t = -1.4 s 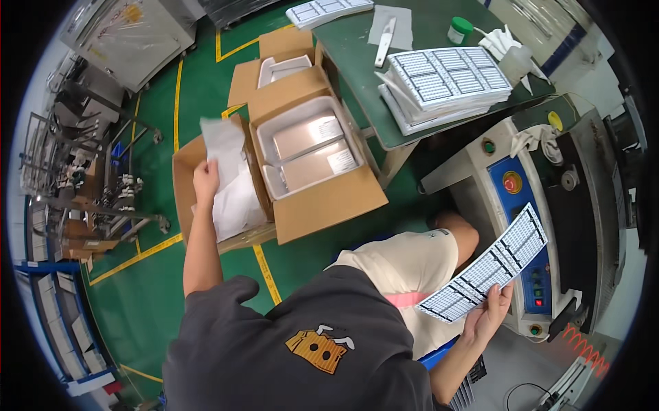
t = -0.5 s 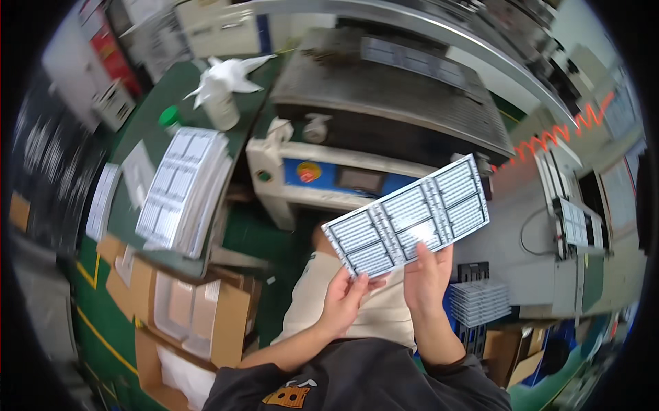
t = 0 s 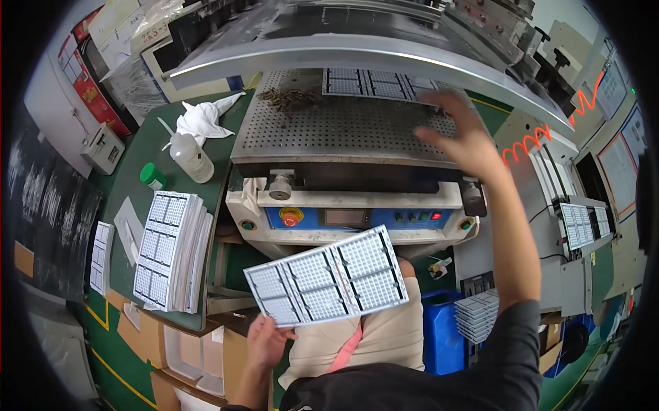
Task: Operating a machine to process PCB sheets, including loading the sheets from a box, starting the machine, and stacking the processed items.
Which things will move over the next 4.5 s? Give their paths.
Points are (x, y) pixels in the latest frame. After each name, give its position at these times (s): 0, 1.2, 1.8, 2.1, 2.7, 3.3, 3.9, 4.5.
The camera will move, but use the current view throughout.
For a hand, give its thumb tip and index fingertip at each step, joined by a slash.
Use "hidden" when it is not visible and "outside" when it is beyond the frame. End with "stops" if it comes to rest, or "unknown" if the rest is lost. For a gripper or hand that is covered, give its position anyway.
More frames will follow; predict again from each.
white PCB panel with black grid: (327, 279) (373, 296) (387, 232) (397, 115) (384, 84) (384, 82) (384, 87) (389, 85)
white PCB panel with black grid: (383, 84) (395, 142) stops
left hand: (268, 317)/(281, 307) (292, 311)/(314, 307) (283, 261)/(305, 253) (300, 142)/(297, 153) (327, 90)/(313, 93) (327, 90)/(312, 93) (323, 87)/(304, 96) (326, 291)/(326, 281)
right hand: (421, 131)/(427, 98) (423, 174)/(411, 109) (475, 239)/(463, 216) (474, 133)/(474, 125) (434, 90)/(442, 86) (434, 91)/(441, 84) (431, 98)/(445, 103) (441, 236)/(453, 227)

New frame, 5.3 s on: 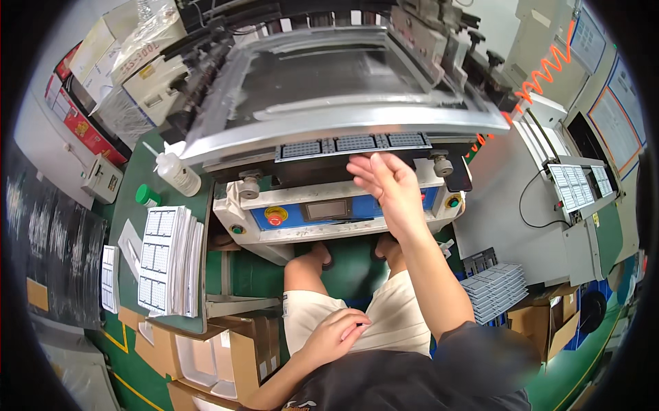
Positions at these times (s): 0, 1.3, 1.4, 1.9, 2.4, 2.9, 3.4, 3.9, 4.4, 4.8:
white PCB panel with black grid: (353, 144) (389, 274) (391, 275) (389, 292) (386, 294) (488, 309) (501, 316) (497, 305) (504, 306) (504, 306)
left hand: (363, 329)/(366, 322) (336, 321)/(344, 288) (335, 319)/(343, 287) (326, 337)/(337, 305) (334, 336)/(342, 306) (382, 317)/(389, 310) (374, 310)/(378, 303) (378, 312)/(381, 307) (360, 315)/(364, 312) (344, 310)/(350, 306)
right hand: (374, 156)/(364, 155) (438, 268)/(416, 259) (438, 270)/(416, 261) (436, 293)/(414, 281) (428, 316)/(405, 305) (492, 328)/(481, 334) (503, 322)/(494, 328) (498, 306)/(490, 312) (504, 298)/(505, 302) (488, 273)/(492, 279)

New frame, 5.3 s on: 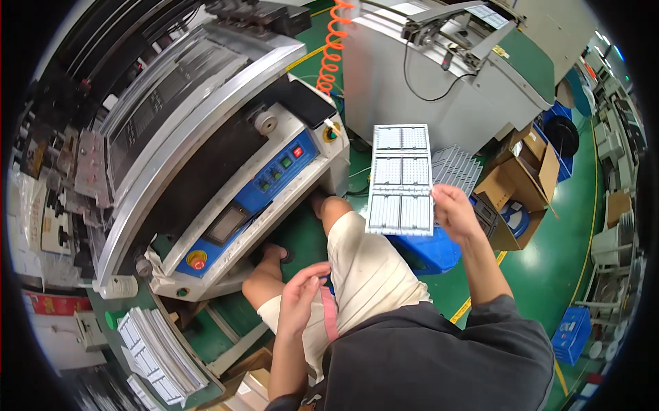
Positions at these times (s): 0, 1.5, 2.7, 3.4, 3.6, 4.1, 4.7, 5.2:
white PCB panel with black grid: (401, 175) (433, 78) (439, 36) (439, 38) (440, 37) (445, 35) stops
left hand: (316, 276)/(321, 261) (316, 290)/(328, 267) (215, 330)/(196, 288) (236, 332)/(232, 295) (235, 339)/(233, 298) (220, 343)/(225, 302) (172, 381)/(159, 377) (190, 386)/(180, 383)
right hand: (432, 193)/(426, 200) (467, 125)/(452, 133) (461, 59)/(454, 66) (467, 54)/(464, 59) (467, 52)/(463, 57) (477, 63)/(459, 61) (287, 313)/(274, 309) (200, 364)/(197, 361)

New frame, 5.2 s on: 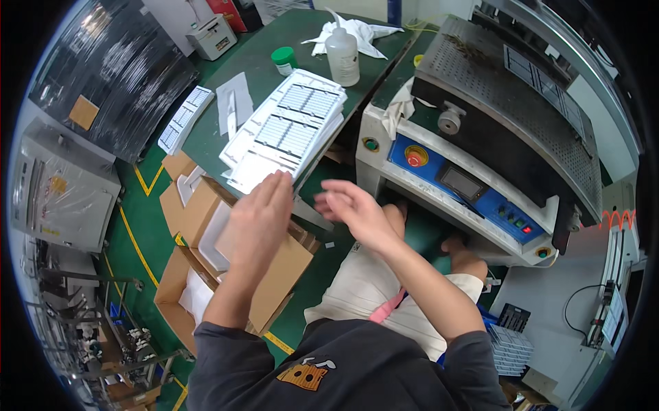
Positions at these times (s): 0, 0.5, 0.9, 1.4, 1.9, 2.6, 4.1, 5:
white PCB panel with black grid: (285, 135) (341, 180) (405, 224) (410, 245) (420, 250) (423, 246) (526, 172) (545, 95)
thin white separator paper: hidden (271, 124) (297, 153) (199, 295) (206, 300) stops
left hand: (286, 193)/(284, 178) (264, 173)/(257, 154) (255, 206)/(258, 186) (207, 317)/(204, 309) (254, 258)/(255, 245) (356, 248)/(369, 237) (436, 138)/(445, 133) (498, 62)/(481, 61)
right hand: (327, 201)/(320, 191) (348, 184)/(344, 173) (411, 235)/(408, 222) (416, 255)/(413, 244) (433, 265)/(430, 251) (562, 187)/(568, 167) (606, 199)/(591, 164) (576, 130)/(580, 143)

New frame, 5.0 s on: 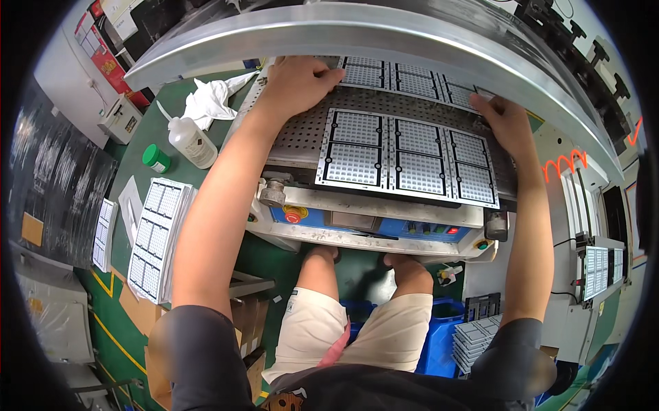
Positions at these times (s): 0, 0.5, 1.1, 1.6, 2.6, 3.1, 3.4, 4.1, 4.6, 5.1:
white PCB panel with black grid: (417, 157) (417, 157) (417, 157) (417, 157) (416, 150) (428, 314) (457, 335) (447, 344) (441, 326) (439, 329)
left hand: (338, 74)/(321, 81) (338, 74)/(317, 81) (217, 251)/(226, 231) (325, 348)/(329, 343) (339, 353)/(343, 348) (435, 305)/(440, 297) (435, 307)/(440, 295) (408, 323)/(427, 322) (393, 352)/(412, 327) (389, 358)/(409, 331)
right hand: (473, 103)/(486, 113) (475, 98)/(485, 103) (500, 263)/(500, 243) (454, 242)/(475, 243) (438, 180)/(419, 182) (457, 350)/(445, 335) (476, 368)/(467, 353) (473, 363)/(463, 355) (466, 347)/(450, 333) (467, 350)/(449, 337)

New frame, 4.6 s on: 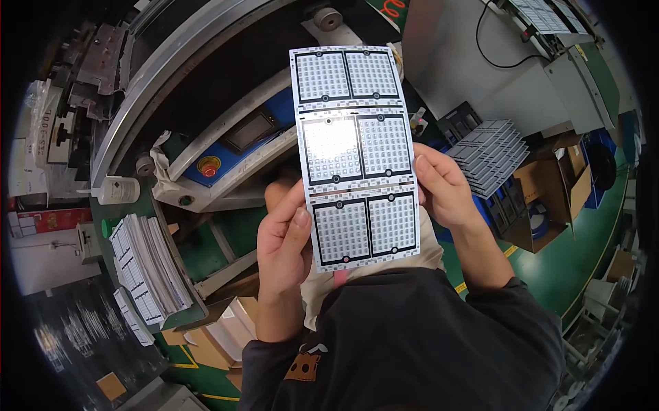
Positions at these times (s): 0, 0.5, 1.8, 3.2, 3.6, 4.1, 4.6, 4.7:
white PCB panel with black grid: (356, 150) (355, 152) (436, 188) (497, 171) stops
white PCB panel with black grid: (135, 271) (135, 271) (135, 271) (135, 271) (135, 271) (135, 271) (150, 281) (155, 280)
left hand: (302, 211)/(316, 172) (301, 220)/(316, 178) (352, 220)/(363, 201) (391, 240)/(396, 228) (355, 235)/(355, 219) (154, 302)/(141, 296) (186, 308)/(172, 301) (194, 306)/(178, 300)
right hand: (418, 156)/(387, 153) (421, 159)/(386, 158) (468, 207)/(450, 203) (500, 175)/(493, 183) (449, 188)/(444, 179) (322, 261)/(313, 255) (210, 263)/(207, 263) (178, 269)/(177, 268)

